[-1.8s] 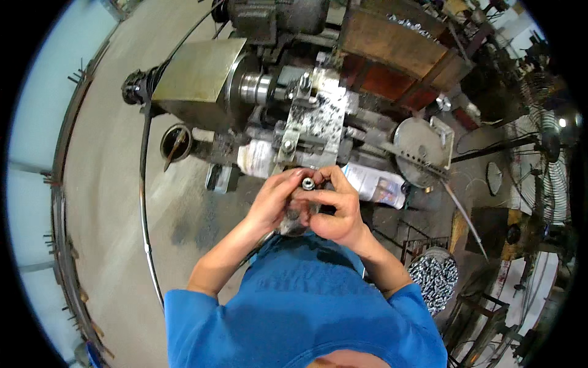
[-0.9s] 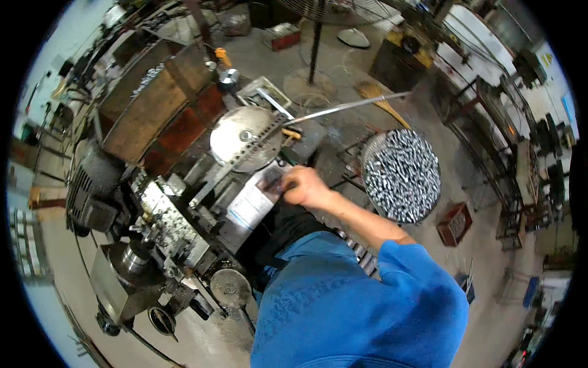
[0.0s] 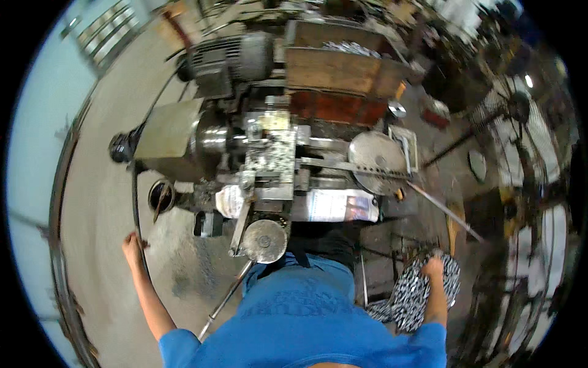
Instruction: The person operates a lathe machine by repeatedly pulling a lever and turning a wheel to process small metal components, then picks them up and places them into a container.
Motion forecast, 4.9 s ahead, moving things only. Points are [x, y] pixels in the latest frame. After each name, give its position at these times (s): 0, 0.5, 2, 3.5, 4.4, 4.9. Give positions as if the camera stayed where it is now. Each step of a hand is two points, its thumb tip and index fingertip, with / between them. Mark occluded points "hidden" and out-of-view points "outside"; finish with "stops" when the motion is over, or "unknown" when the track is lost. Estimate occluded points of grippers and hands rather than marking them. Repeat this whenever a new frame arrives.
small metal fitting: hidden [395, 197] hidden [239, 141] stops
long bent chuck lever: [139, 239] [134, 233] [112, 249] [124, 249] stops
feed wheel with long steel lever: [446, 212] [446, 212] hidden [409, 248] [445, 202] [447, 210]
left hand: [134, 234]/[137, 231] [139, 229]/[142, 225] [115, 253]/[113, 250] [196, 229]/[191, 227] [203, 231]/[196, 231] [173, 222]/[171, 216]
right hand: [424, 270]/[431, 262] [396, 220]/[391, 210] [237, 143]/[239, 136] [404, 264]/[414, 258] [442, 204]/[448, 196] [345, 171]/[345, 144]

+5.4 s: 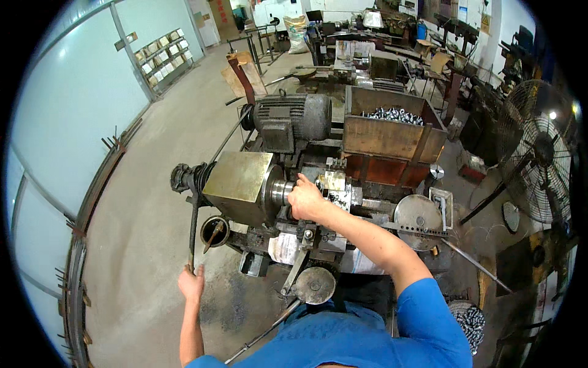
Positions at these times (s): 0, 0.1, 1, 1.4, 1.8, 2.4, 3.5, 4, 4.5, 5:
small metal fitting: hidden hidden hidden hidden hidden [368, 231] [302, 193] stops
long bent chuck lever: [192, 262] [188, 261] hidden hidden hidden [188, 258] [192, 282] [178, 275] [166, 272] [166, 272]
left hand: [198, 267]/[187, 269] [196, 267]/[188, 271] [208, 247]/[202, 243] [218, 239]/[212, 236] [222, 237]/[217, 234] [198, 266]/[190, 257] [200, 284]/[191, 280] [177, 284]/[173, 282] [200, 259]/[194, 254] [238, 266]/[237, 262]
right hand: [301, 210]/[300, 206] [302, 209]/[303, 206] [412, 290]/[421, 279] [444, 313]/[446, 312] [448, 311]/[449, 311] [381, 255]/[372, 241] [308, 210]/[310, 202] [298, 199]/[305, 196] [327, 211]/[322, 200] [462, 248]/[467, 236]

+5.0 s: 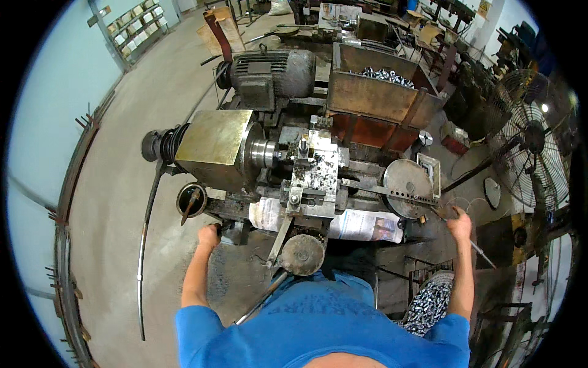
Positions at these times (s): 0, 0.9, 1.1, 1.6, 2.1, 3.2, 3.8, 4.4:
long bent chuck lever: [142, 248] [142, 248] [142, 248] [142, 248] [142, 248] [162, 233] [170, 225] [170, 225]
feed wheel with long steel lever: [464, 236] [424, 275] [437, 270] [463, 237] stops
lathe tool carriage: [317, 168] [307, 171] [302, 172] [308, 172] [317, 179] stops
left hand: [218, 234]/[217, 230] [210, 244]/[208, 235] [217, 236]/[213, 225] [230, 235]/[224, 232] [171, 213]/[170, 206] [163, 235]/[164, 235] [170, 228]/[160, 226] [217, 215]/[224, 213]
right hand: [451, 220]/[456, 209] [421, 283]/[427, 280] [433, 272]/[441, 268] [456, 239]/[467, 228] [316, 178]/[310, 154] [391, 214]/[391, 194] [426, 286]/[429, 286] [444, 265]/[442, 261]

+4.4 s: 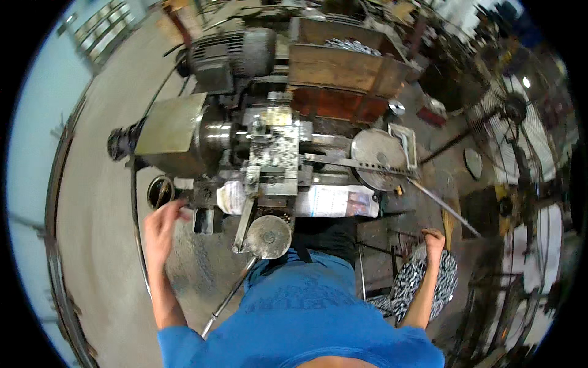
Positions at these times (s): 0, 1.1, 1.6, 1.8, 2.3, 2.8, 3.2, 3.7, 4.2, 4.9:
long bent chuck lever: [137, 235] [137, 235] [143, 252] [128, 252] [123, 250] stops
feed wheel with long steel lever: [446, 206] [446, 206] [446, 206] [446, 206] [446, 206] [448, 208] [415, 248] [414, 246] [445, 205] [448, 208]
left hand: [174, 207]/[182, 203] [169, 214]/[161, 198] [153, 257]/[146, 262] [130, 260]/[126, 261] [182, 226]/[173, 223] [192, 227]/[188, 222] [190, 248]/[185, 244] [194, 226]/[187, 219] [207, 225]/[199, 227] [112, 218]/[111, 214]
right hand: [427, 236]/[424, 232] [250, 156]/[251, 147] [240, 146]/[246, 139] [235, 140]/[244, 133] [272, 146]/[268, 134] [444, 210]/[448, 201] [409, 255]/[418, 249] [408, 251]/[417, 249] [441, 206]/[446, 200] [245, 153]/[243, 140]

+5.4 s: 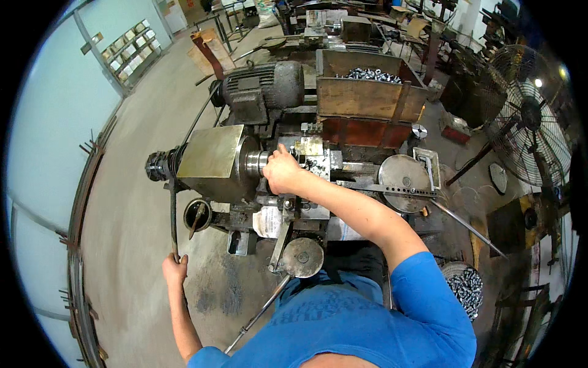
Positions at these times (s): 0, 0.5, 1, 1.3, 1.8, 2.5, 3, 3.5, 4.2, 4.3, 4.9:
small metal fitting: hidden hidden hidden hidden hidden hidden hidden hidden [297, 222] [295, 228] [283, 227]
long bent chuck lever: [175, 253] [176, 239] [176, 238] [175, 236] [175, 238] [172, 218] [174, 213] [176, 215] [283, 253] stops
left hand: [183, 257]/[177, 259] [186, 243]/[185, 245] [188, 244]/[187, 247] [186, 243]/[185, 248] [186, 244]/[186, 248] [175, 242]/[176, 242] [175, 239]/[175, 240] [178, 239]/[177, 242] [301, 219]/[310, 217] [296, 227]/[308, 225] [289, 225]/[285, 232]
right hand: [278, 183]/[276, 175] [345, 114]/[341, 95] [448, 184]/[449, 172] [467, 211]/[471, 210] [463, 209]/[469, 211] [466, 255]/[473, 250] [438, 279]/[442, 281] [439, 276]/[442, 276] [333, 260]/[323, 242] [331, 262]/[321, 243] [306, 258]/[289, 236]

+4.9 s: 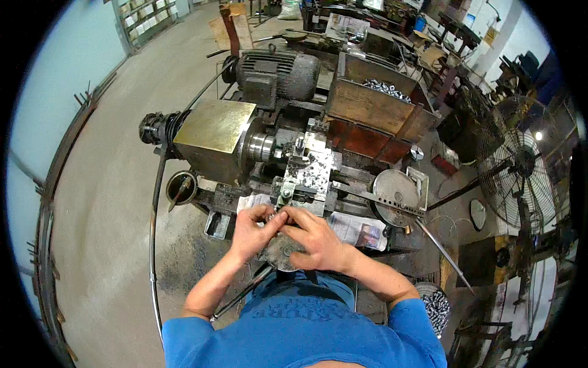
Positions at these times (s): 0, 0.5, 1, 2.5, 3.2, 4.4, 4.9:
small metal fitting: [272, 217] [281, 154] hidden [278, 153] [278, 153] [278, 153] hidden
long bent chuck lever: [153, 244] [153, 244] [151, 237] [130, 231] [130, 231] [130, 231] [150, 225]
feed wheel with long steel lever: [447, 254] [447, 254] [447, 254] [445, 261] [408, 293] [453, 247] [453, 247]
lathe tool carriage: [309, 167] [309, 167] [309, 167] [302, 174] [294, 172] [328, 162] [328, 162]
left hand: [285, 215]/[278, 222] [156, 211]/[149, 195] [164, 242]/[153, 235] [197, 235]/[193, 229] [200, 240]/[197, 237] [188, 212]/[186, 207] [165, 229]/[154, 234]
right hand: [297, 252]/[284, 227] [289, 171]/[288, 162] [281, 165]/[283, 156] [444, 269]/[450, 265] [398, 304]/[407, 303] [351, 197]/[352, 173] [277, 169]/[277, 164]

